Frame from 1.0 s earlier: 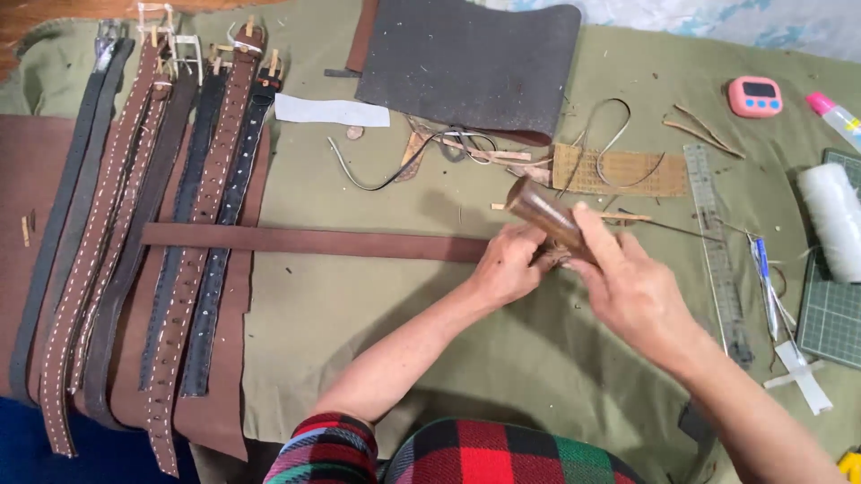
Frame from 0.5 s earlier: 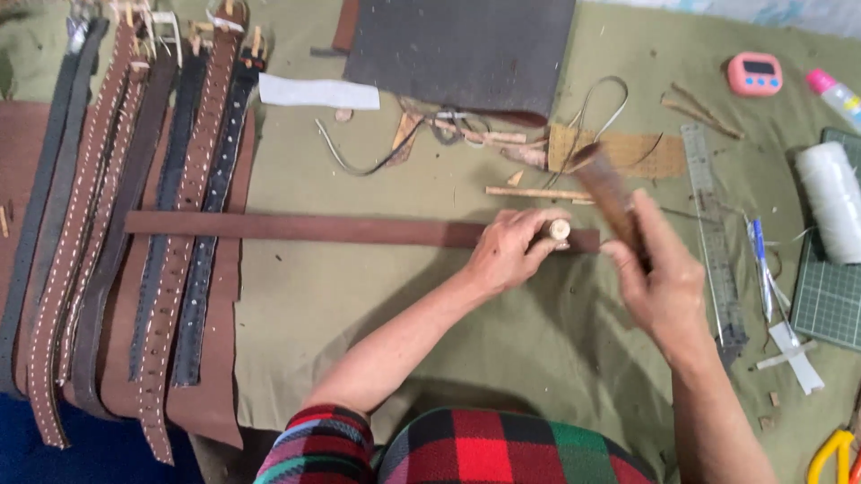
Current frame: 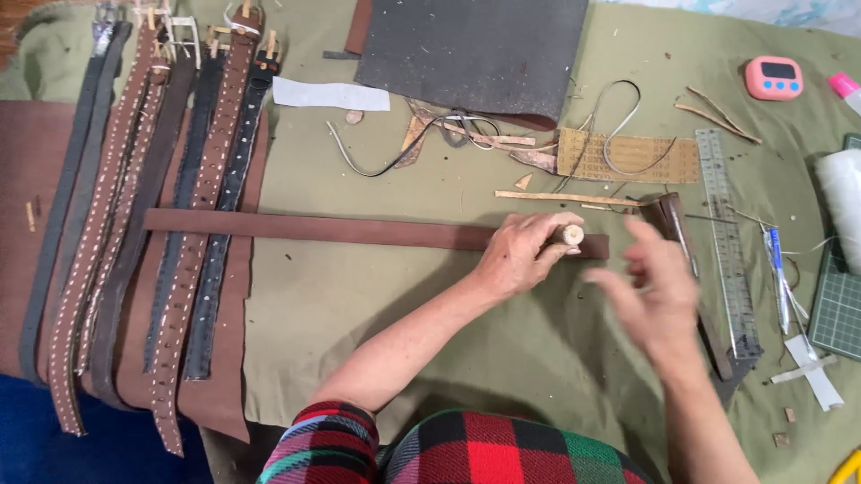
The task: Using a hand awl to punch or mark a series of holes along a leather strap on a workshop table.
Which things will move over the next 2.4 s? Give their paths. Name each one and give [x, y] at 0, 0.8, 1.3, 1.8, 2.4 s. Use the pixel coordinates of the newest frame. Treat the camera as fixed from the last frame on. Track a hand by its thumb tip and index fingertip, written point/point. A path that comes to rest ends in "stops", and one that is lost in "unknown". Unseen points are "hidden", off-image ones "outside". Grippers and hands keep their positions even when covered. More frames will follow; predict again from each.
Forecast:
awl with light wooden handle: [572, 237] [596, 239] [603, 245] [562, 286] [602, 246]
left hand: [569, 246]/[575, 220] [536, 273]/[529, 230] stops
right hand: [591, 270]/[634, 223] [576, 242]/[587, 227] [590, 244]/[600, 234] [558, 279]/[540, 286] [593, 247]/[606, 239]

